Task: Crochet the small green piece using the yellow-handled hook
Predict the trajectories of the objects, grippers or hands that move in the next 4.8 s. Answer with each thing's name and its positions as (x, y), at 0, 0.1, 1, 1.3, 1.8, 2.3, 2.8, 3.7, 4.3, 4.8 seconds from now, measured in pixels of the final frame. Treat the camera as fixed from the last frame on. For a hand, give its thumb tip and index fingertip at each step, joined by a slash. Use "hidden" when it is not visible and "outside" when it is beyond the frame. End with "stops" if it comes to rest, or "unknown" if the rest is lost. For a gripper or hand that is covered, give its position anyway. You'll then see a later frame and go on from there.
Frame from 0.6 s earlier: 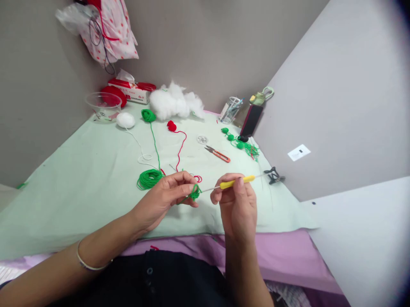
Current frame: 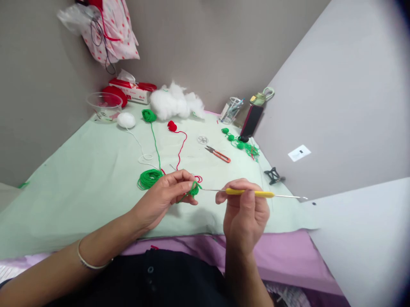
yellow-handled crochet hook: (250, 193) (249, 195) (239, 200) (222, 191) (257, 177) (267, 183) (225, 201) (222, 210) (224, 195) (222, 185)
small green crochet piece: (193, 189) (194, 189) (196, 191) (198, 187) (250, 177) (251, 177) (199, 188) (207, 183) stops
loose green yarn ball: (150, 178) (150, 178) (150, 178) (150, 178) (150, 178) (133, 161) (119, 147) stops
left hand: (200, 181)/(196, 185) (200, 181)/(195, 185) (201, 184)/(197, 188) (204, 180)/(197, 179) (171, 167)/(165, 172) unknown
right hand: (248, 188)/(231, 188) (245, 191)/(228, 190) (229, 195)/(219, 189) (204, 187)/(201, 181) (249, 177)/(253, 175) (252, 175)/(258, 174) (204, 188)/(207, 189) (205, 192)/(209, 185) (206, 184)/(209, 182) (206, 181)/(211, 179)

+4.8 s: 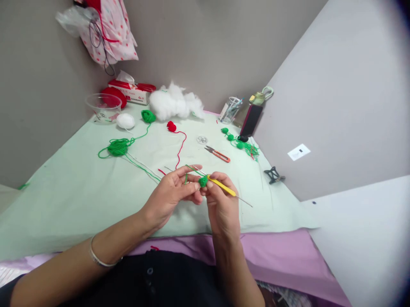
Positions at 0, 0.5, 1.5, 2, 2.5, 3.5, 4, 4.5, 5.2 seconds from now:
yellow-handled crochet hook: (221, 185) (220, 189) (221, 193) (219, 194) (227, 188) (229, 196) (224, 196) (228, 183) (237, 209)
small green crochet piece: (203, 182) (202, 179) (201, 183) (200, 184) (199, 186) (198, 189) (197, 195) (199, 187) (193, 186)
left hand: (206, 182)/(203, 168) (204, 181)/(197, 167) (206, 181)/(198, 164) (202, 180)/(201, 167) (203, 186)/(200, 164) (201, 193)/(194, 156) (201, 190)/(189, 158) (204, 189)/(193, 157) (198, 186)/(189, 156)
right hand: (205, 181)/(211, 179) (203, 182)/(208, 180) (205, 186)/(211, 182) (200, 186)/(207, 182) (218, 184)/(209, 179) (212, 190)/(206, 186) (207, 190)/(201, 187) (220, 179)/(212, 179) (213, 197)/(203, 193)

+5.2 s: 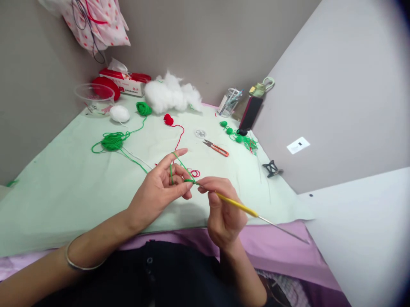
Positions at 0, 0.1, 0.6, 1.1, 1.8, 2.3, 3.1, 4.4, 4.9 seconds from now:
yellow-handled crochet hook: (236, 204) (237, 202) (228, 182) (235, 180) (235, 195) (225, 197) (228, 177) (234, 202) (237, 211)
left hand: (196, 180)/(186, 150) (197, 180)/(187, 150) (198, 182)/(189, 155) (196, 182)/(189, 155) (193, 183)/(191, 165) (194, 179)/(197, 169) unknown
right hand: (211, 192)/(201, 187) (213, 190)/(203, 185) (213, 177)/(206, 176) (219, 178)/(209, 181) (211, 187)/(200, 183) (205, 186)/(197, 180) (216, 174)/(209, 178) (210, 193)/(200, 190) (212, 195)/(201, 191)

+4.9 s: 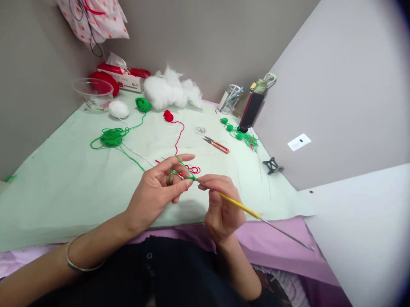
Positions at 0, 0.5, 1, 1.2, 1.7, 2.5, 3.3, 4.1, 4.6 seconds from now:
yellow-handled crochet hook: (238, 205) (237, 198) (219, 202) (238, 189) (231, 175) (233, 185) (232, 177) (241, 190) (241, 193)
left hand: (197, 179)/(194, 157) (195, 174)/(198, 164) (202, 178)/(203, 162) (197, 175)/(202, 167) (197, 179)/(200, 166) (195, 176)/(198, 163) (197, 178)/(201, 167) stops
right hand: (213, 190)/(202, 185) (212, 188)/(204, 181) (202, 183)/(197, 176) (212, 181)/(204, 175) (220, 173)/(210, 176) (217, 179)/(206, 177) (216, 174)/(208, 173) (218, 184)/(208, 179) (213, 182)/(205, 176)

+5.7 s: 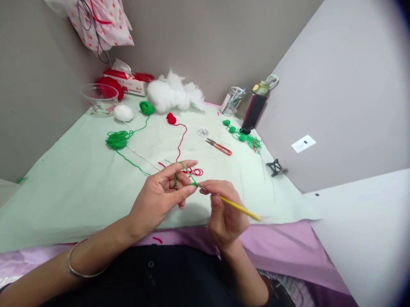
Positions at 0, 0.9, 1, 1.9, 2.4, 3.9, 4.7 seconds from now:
yellow-handled crochet hook: (238, 207) (243, 190) (232, 187) (224, 224) (241, 199) (232, 181) (249, 200)
left hand: (202, 187)/(198, 163) (198, 179)/(203, 170) (199, 180)/(203, 169) (200, 184)/(198, 163) (199, 185)/(198, 164) (199, 185)/(203, 171) (198, 181)/(201, 168)
right hand: (207, 195)/(198, 187) (219, 184)/(211, 179) (216, 182)/(207, 179) (203, 202)/(196, 192) (217, 192)/(206, 187) (220, 179)/(210, 179) (219, 190)/(208, 185)

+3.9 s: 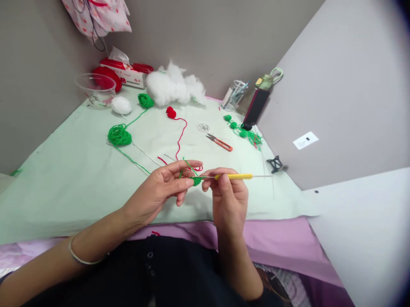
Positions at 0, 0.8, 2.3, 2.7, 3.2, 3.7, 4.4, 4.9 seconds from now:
yellow-handled crochet hook: (233, 177) (250, 196) (209, 215) (233, 191) (233, 184) (238, 200) (239, 207) (240, 200)
small green crochet piece: (197, 181) (190, 175) (196, 179) (199, 180) (198, 181) (192, 180) stops
right hand: (220, 174)/(210, 174) (219, 186)/(209, 180) (203, 189)/(196, 182) (208, 181)/(199, 175) (215, 177)/(206, 174) (213, 189)/(202, 183) (211, 195)/(201, 187) (215, 187)/(207, 180)

